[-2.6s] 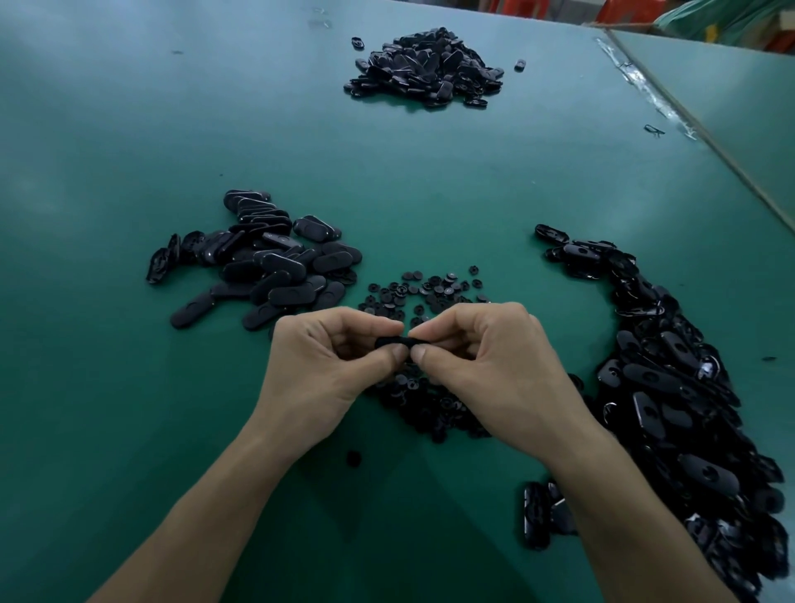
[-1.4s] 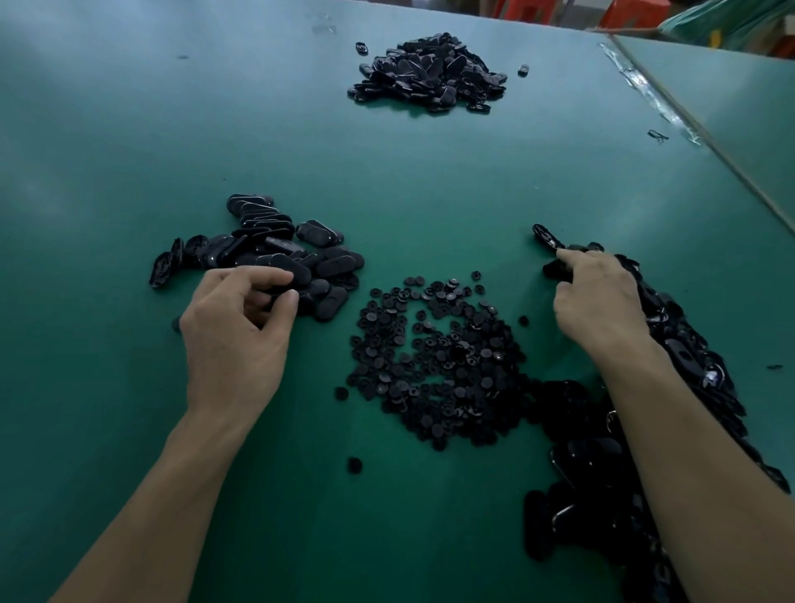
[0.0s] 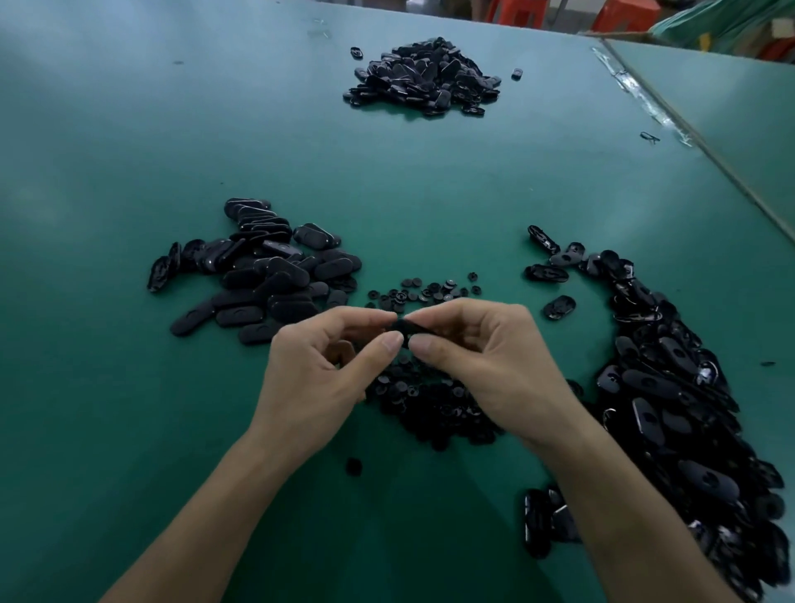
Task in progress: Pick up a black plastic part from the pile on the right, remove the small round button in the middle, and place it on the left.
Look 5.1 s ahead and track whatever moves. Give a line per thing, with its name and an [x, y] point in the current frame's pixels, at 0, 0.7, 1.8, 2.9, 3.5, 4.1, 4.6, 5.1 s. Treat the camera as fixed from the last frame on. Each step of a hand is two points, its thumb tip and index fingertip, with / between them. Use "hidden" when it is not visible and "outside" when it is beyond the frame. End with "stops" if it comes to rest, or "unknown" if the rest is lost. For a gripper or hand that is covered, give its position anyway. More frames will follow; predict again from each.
black oval plastic part: [406, 329] [399, 333] [392, 317] [363, 304] [372, 319] [388, 330] [389, 333] [392, 337]
left hand: [395, 337]/[396, 321] [387, 328]/[390, 313] [400, 338]/[400, 317] [352, 310]/[355, 285] [362, 317]/[361, 298] [381, 332]/[379, 314] [390, 339]/[389, 318] [394, 350]/[398, 324]
right hand: [407, 343]/[403, 323] [412, 336]/[409, 328] [412, 338]/[410, 330] [401, 353]/[407, 354] [416, 328]/[404, 315] [405, 334]/[405, 322] [406, 330]/[396, 329] [402, 333]/[419, 338]

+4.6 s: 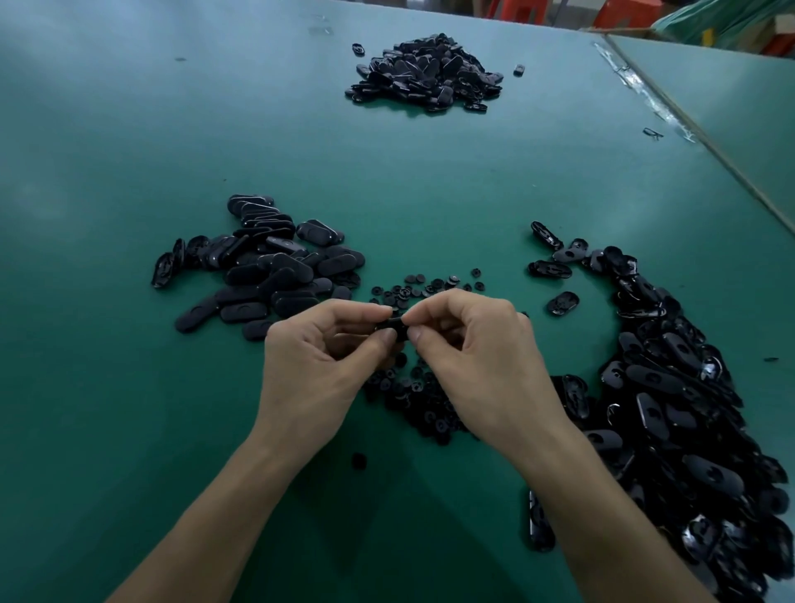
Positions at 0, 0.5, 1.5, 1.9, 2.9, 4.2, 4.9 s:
black oval plastic part: [393, 328] [396, 332] [391, 330] [393, 333] [303, 296] [277, 310] [277, 310]
black oval plastic part: [563, 303] [563, 303] [563, 303] [563, 303] hidden [408, 327] [366, 315]
left hand: [393, 335]/[393, 313] [397, 345]/[402, 319] [395, 336]/[396, 307] [394, 340]/[398, 314] [311, 291]/[303, 277] [389, 323]/[395, 306] [350, 305]/[357, 293]
right hand: [410, 325]/[400, 325] [406, 328]/[423, 333] [401, 339]/[398, 329] [402, 341]/[401, 335] [536, 318]/[541, 293] [421, 329]/[422, 316] [392, 348]/[395, 339]

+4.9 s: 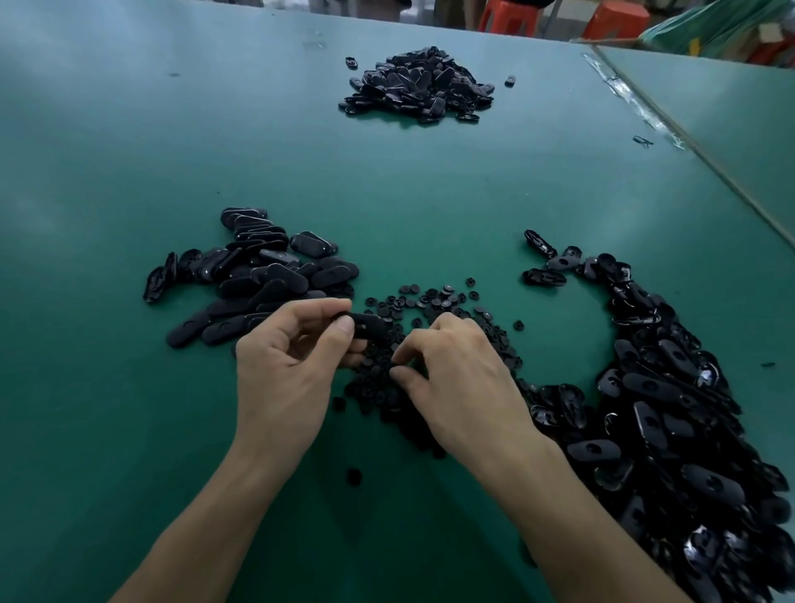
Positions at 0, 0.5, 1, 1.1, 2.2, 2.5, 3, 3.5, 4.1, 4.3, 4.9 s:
black oval plastic part: [360, 327] [369, 327] [370, 325] [370, 325] [383, 336] [382, 342] [363, 336] [378, 339] [382, 342] [378, 344] [315, 305]
left hand: [344, 318]/[351, 305] [354, 321]/[359, 304] [356, 324]/[359, 306] [361, 325]/[361, 308] [381, 342]/[385, 320] [387, 356]/[389, 331] [375, 343]/[372, 323] [380, 344]/[378, 316] [383, 355]/[383, 327] [382, 355]/[378, 326] [312, 304]/[306, 280]
right hand: [388, 360]/[390, 350] [392, 352]/[389, 351] [407, 331]/[403, 344] [413, 327]/[412, 344] [396, 343]/[388, 339] [398, 346]/[385, 342] [381, 344]/[365, 332] [390, 348]/[384, 330] [391, 350]/[390, 344] [392, 353]/[388, 345] [528, 292]/[514, 253]

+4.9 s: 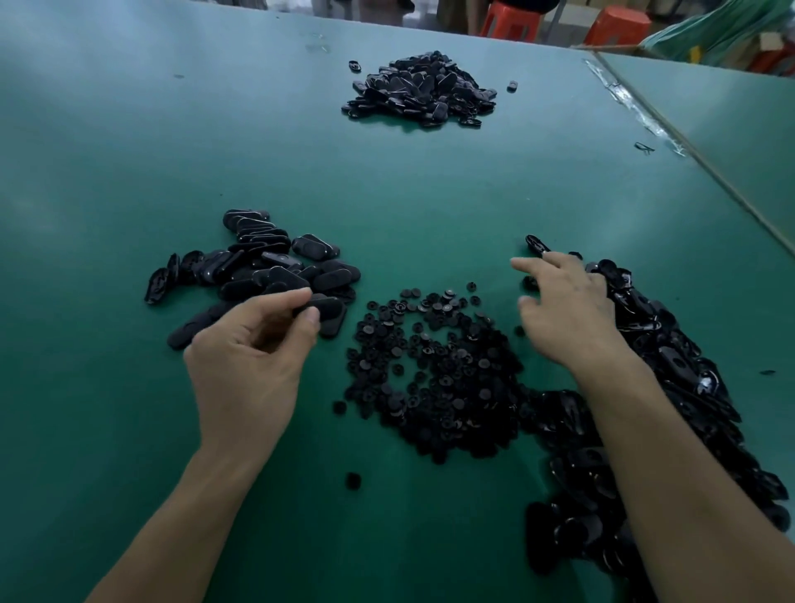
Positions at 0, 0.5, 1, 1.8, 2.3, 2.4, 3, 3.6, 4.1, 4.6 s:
black oval plastic part: [317, 310] [288, 322] stops
black oval plastic part: hidden [548, 293] [399, 337] [357, 328] [359, 327] [357, 325] [370, 344] [373, 348] [370, 353] [378, 349]
left hand: [313, 308]/[308, 284] [285, 315]/[271, 289] [379, 346]/[381, 328] [344, 324]/[343, 315] [345, 326]/[346, 311] [345, 325]/[346, 312] [374, 348]/[380, 334] [380, 358]/[378, 337] [386, 355]/[379, 335] [385, 360]/[386, 333]
right hand: [529, 298]/[514, 259] [555, 291]/[535, 277] [418, 341]/[411, 330] [409, 352]/[403, 338] [403, 336]/[405, 349] [408, 327]/[410, 347] [385, 340]/[375, 346] [393, 339]/[377, 341] [394, 351]/[381, 356] [397, 348]/[381, 331]

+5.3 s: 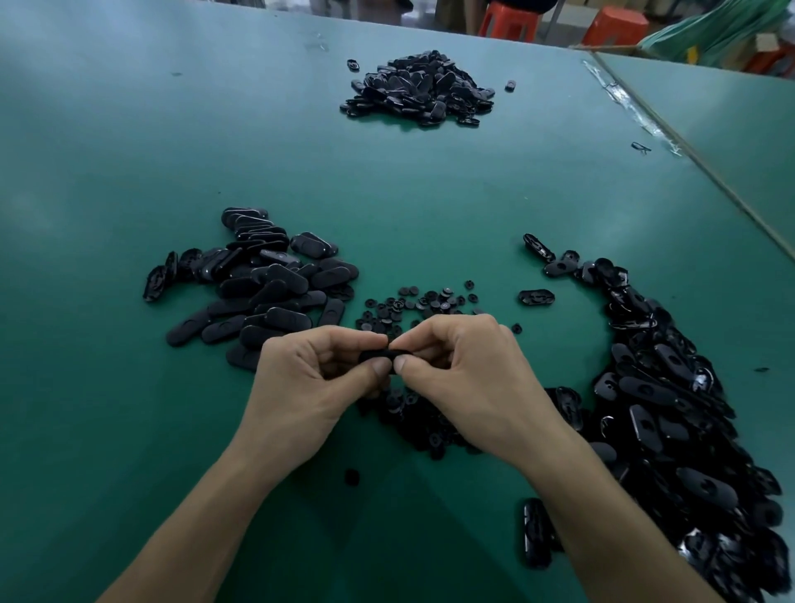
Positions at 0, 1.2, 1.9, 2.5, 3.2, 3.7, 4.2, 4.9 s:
black oval plastic part: [384, 358] [286, 307] hidden hidden hidden hidden hidden [302, 316]
black oval plastic part: [535, 297] [542, 293] [405, 342] [383, 345] stops
left hand: [387, 368]/[385, 341] [293, 307]/[283, 294] [381, 349]/[381, 320] [369, 339]/[377, 329] [372, 343]/[379, 332] [371, 341]/[376, 331] [366, 344]/[375, 335] [377, 353]/[375, 337]
right hand: [400, 359]/[389, 354] [543, 299]/[527, 274] [414, 353]/[404, 321] [434, 349]/[429, 331] [418, 360]/[418, 361] [414, 353]/[419, 362] [426, 333]/[409, 334] [402, 346]/[401, 345]

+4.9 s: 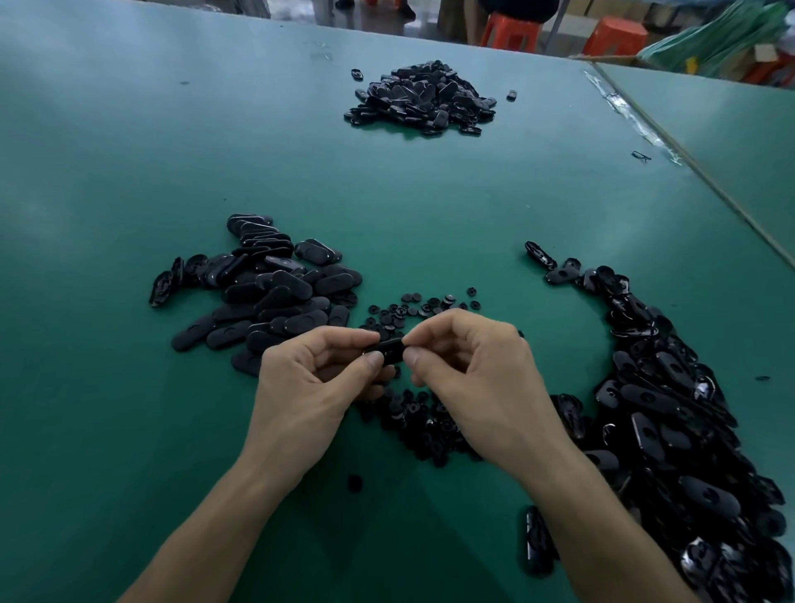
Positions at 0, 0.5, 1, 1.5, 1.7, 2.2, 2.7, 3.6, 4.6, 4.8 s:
black oval plastic part: [386, 352] [384, 355] [389, 358] [378, 366] [382, 364] [388, 360] [387, 360] [315, 321] hidden hidden
black oval plastic part: [540, 255] [540, 255] [540, 255] [540, 255] [540, 255] [540, 255] [540, 255] [540, 255] [447, 275] [391, 328]
left hand: [379, 359]/[378, 342] [383, 367]/[384, 344] [392, 378]/[392, 348] [391, 369]/[393, 352] [393, 370]/[394, 351] [395, 372]/[393, 344] [391, 374]/[389, 343] [317, 320]/[313, 298] [364, 338]/[360, 326] [374, 347]/[370, 324]
right hand: [405, 352]/[404, 351] [397, 355]/[389, 352] [401, 355]/[414, 349] [399, 362]/[383, 360] [399, 355]/[390, 342] [403, 364]/[393, 354] [403, 361]/[392, 357] [499, 282]/[485, 253] [456, 287]/[454, 260] [400, 334]/[394, 325]

